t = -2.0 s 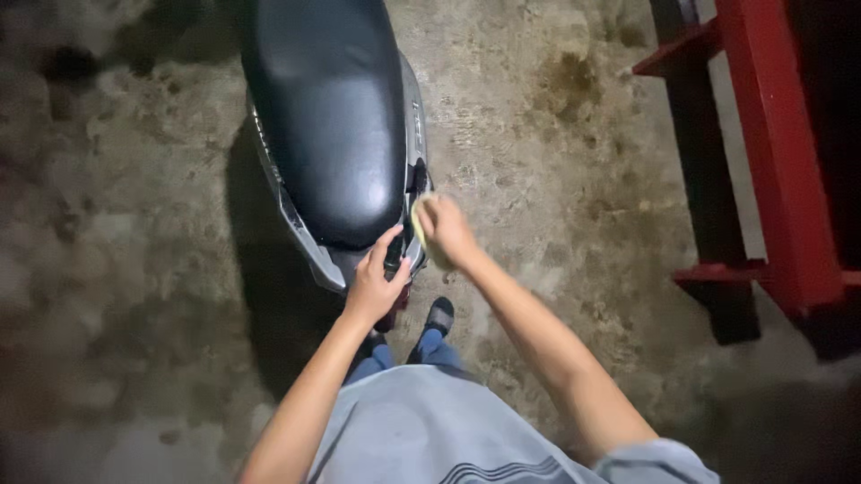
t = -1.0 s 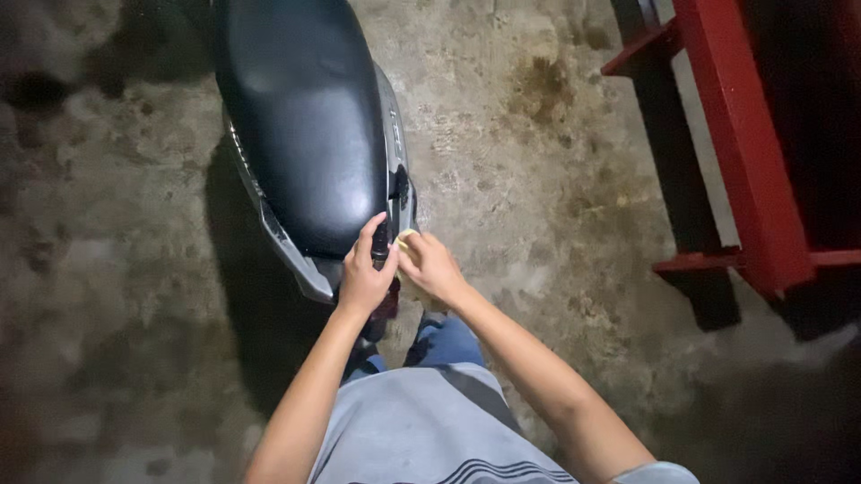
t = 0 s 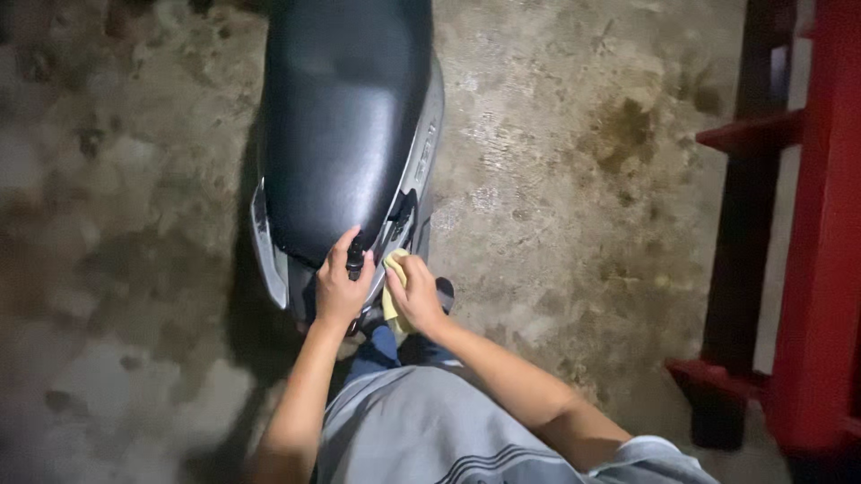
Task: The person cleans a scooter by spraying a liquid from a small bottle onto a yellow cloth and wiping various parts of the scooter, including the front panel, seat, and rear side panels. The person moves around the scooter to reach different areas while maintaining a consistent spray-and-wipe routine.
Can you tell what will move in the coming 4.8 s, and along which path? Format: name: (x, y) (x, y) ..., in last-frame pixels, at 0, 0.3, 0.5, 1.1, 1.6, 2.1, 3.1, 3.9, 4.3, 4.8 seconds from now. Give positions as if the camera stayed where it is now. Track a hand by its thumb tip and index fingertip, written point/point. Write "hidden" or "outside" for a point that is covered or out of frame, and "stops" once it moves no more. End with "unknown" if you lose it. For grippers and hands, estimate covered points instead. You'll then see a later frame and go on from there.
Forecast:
yellow cloth: (393, 289) (415, 216) (394, 283) (399, 236) (398, 236) (396, 237) hidden (371, 273) (401, 250) (412, 247)
small black spray bottle: (355, 259) (362, 251) (361, 260) (353, 266) (348, 270) (337, 264) (340, 281) (329, 281) (338, 285) (354, 275)
left hand: (371, 254)/(356, 227) (376, 253)/(366, 224) (376, 259)/(365, 230) (369, 268)/(358, 238) (364, 269)/(353, 239) (353, 265)/(340, 235) (356, 281)/(344, 250) (348, 278)/(331, 250) (356, 286)/(341, 257) (370, 275)/(359, 247)
right hand: (395, 267)/(403, 255) (421, 197)/(424, 194) (410, 254)/(410, 252) (401, 233)/(410, 229) (409, 193)/(418, 190) (395, 257)/(391, 241) (411, 204)/(416, 197) (379, 296)/(373, 283) (394, 249)/(403, 243) (419, 231)/(423, 227)

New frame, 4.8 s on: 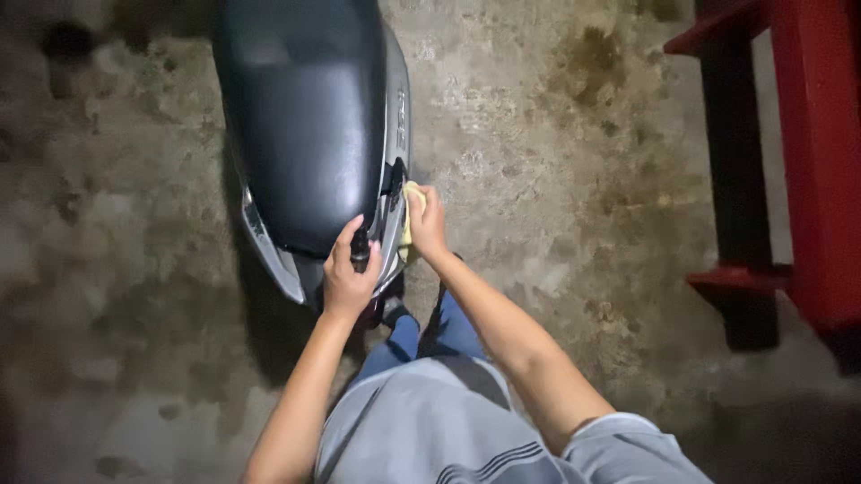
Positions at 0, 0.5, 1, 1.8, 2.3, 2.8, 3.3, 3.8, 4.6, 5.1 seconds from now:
yellow cloth: (409, 215) (395, 244) (425, 205) (368, 328) (318, 270) (297, 274) (354, 299) (377, 265) (335, 270) (321, 268)
small black spray bottle: (359, 249) (357, 257) (348, 317) (326, 352) (299, 369) (284, 376) (299, 356) (319, 361) (304, 354) (313, 322)
left hand: (375, 246)/(357, 219) (374, 255)/(354, 229) (361, 307)/(335, 289) (338, 346)/(317, 323) (313, 362)/(290, 337) (299, 369)/(275, 343) (315, 354)/(297, 327) (333, 359)/(320, 329) (321, 350)/(303, 324) (329, 315)/(313, 291)
right hand: (412, 196)/(415, 193) (390, 236)/(395, 227) (392, 165)/(396, 153) (371, 327)/(377, 314) (316, 268)/(324, 262) (307, 286)/(296, 277) (354, 324)/(354, 305) (376, 284)/(387, 261) (336, 303)/(331, 275) (334, 294)/(340, 275)

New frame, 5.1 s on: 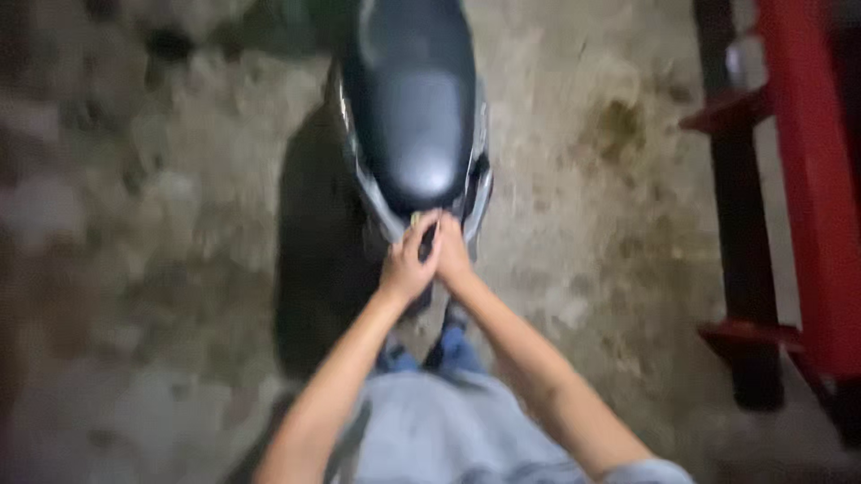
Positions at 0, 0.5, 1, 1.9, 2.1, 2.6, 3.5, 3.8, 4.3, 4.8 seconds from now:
yellow cloth: (417, 218) (433, 225) (440, 235) (444, 237) (437, 223) (446, 221) (463, 189) (440, 217) (438, 228) (454, 225)
small black spray bottle: (426, 243) (431, 242) (424, 241) (428, 243) (423, 246) (426, 250) (397, 233) (419, 228) (506, 212) (486, 186)
left hand: (440, 241)/(435, 214) (443, 239)/(436, 207) (438, 243)/(427, 212) (440, 248)/(431, 216) (439, 251)/(428, 218) (439, 253)/(431, 221) (416, 232)/(397, 213) (440, 229)/(420, 204) (437, 203)/(421, 183) (456, 201)/(448, 191)
right hand: (425, 242)/(430, 228) (427, 242)/(432, 218) (430, 262)/(434, 238) (436, 260)/(439, 236) (441, 229)/(450, 205) (433, 255)/(441, 226) (456, 221)/(458, 201) (433, 259)/(437, 221) (480, 229)/(487, 222) (469, 206)/(471, 181)

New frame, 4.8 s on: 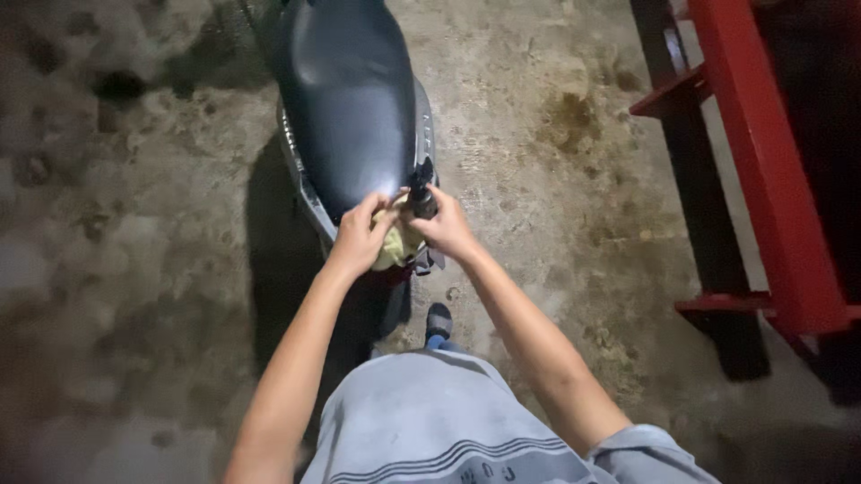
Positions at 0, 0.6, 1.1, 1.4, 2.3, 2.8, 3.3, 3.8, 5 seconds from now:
yellow cloth: (394, 238) (370, 254) (371, 231) (380, 233) (375, 261) (373, 274) (440, 283) (493, 258) (530, 296)
small black spray bottle: (421, 196) (471, 148) (452, 200) (469, 205) (438, 221) (442, 238) (460, 288) (487, 271) (499, 326)
left hand: (393, 214)/(384, 206) (390, 239)/(380, 230) (388, 238)/(390, 231) (399, 271)/(401, 250) (392, 283)/(394, 266) (390, 294)/(398, 280) (434, 295)/(432, 274) (505, 280)/(482, 262) (506, 314)/(490, 303)
right hand: (408, 218)/(407, 194) (440, 180)/(444, 156) (430, 221)/(439, 204) (445, 229)/(454, 211) (418, 236)/(423, 220) (421, 256)/(427, 245) (441, 310)/(441, 280) (474, 286)/(481, 262) (530, 288)/(522, 281)

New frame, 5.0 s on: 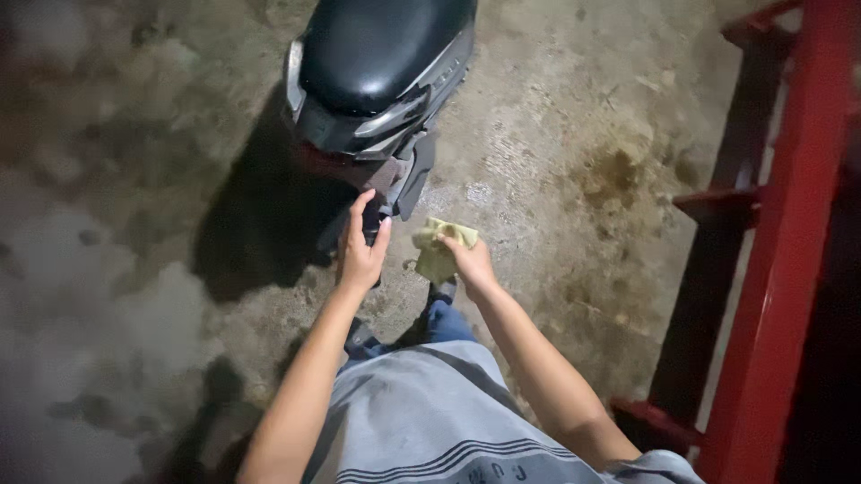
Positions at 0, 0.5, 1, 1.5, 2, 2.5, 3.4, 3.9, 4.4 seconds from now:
yellow cloth: (441, 247) (463, 198) (468, 178) (393, 156) (367, 164) (412, 155) (371, 158) (375, 172) (380, 152)
small black spray bottle: (371, 221) (391, 174) (396, 169) (368, 171) (340, 165) (342, 166) (358, 164) stops
left hand: (388, 218)/(371, 189) (398, 173)/(383, 143) (405, 174)/(385, 140) (375, 171)/(356, 142) (351, 168)/(334, 139) (352, 168)/(338, 133) (369, 167)/(355, 137) stops
right hand: (444, 237)/(443, 230) (476, 189)/(472, 188) (479, 161)/(468, 164) (393, 173)/(397, 149) (377, 171)/(384, 148) (416, 143)/(422, 140) (388, 179)/(377, 162) (386, 183)/(384, 172) (391, 169)/(384, 151)

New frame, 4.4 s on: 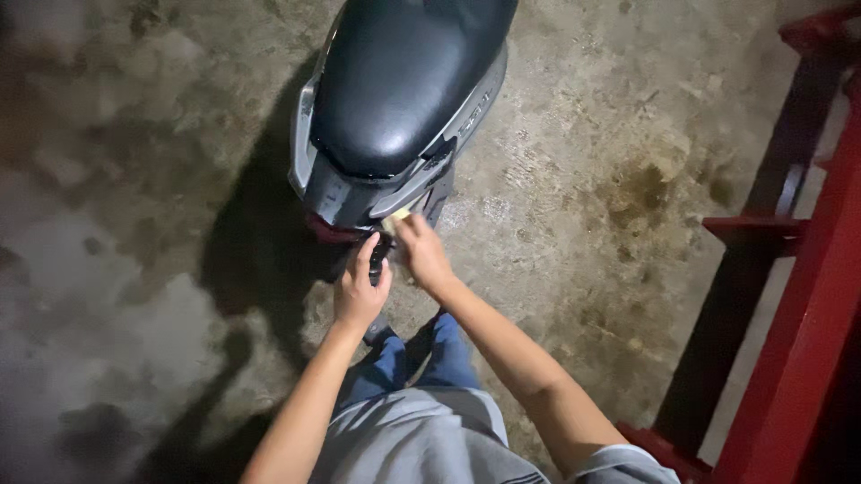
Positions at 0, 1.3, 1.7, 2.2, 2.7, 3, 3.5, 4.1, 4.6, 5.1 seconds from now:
yellow cloth: (396, 222) (396, 286) (453, 299) (471, 319) (537, 338) (584, 344) (616, 304) (615, 237) (543, 203) (513, 160)
small black spray bottle: (377, 261) (365, 297) (385, 315) (415, 331) (505, 353) (581, 359) (582, 294) (580, 231) (494, 208) (459, 177)
left hand: (385, 262)/(373, 235) (375, 293)/(364, 265) (396, 315)/(387, 288) (424, 332)/(418, 307) (511, 350)/(510, 329) (587, 359)/(590, 339) (590, 293)/(590, 268) (586, 232)/(587, 201) (499, 209)/(487, 184) (473, 181)/(458, 156)
right hand: (407, 240)/(400, 221) (404, 292)/(401, 271) (464, 292)/(466, 287) (483, 307)/(480, 287) (553, 327)/(543, 308) (591, 342)/(589, 318) (615, 305)/(612, 285) (627, 243)/(614, 217) (539, 198)/(531, 173) (503, 149)/(492, 136)

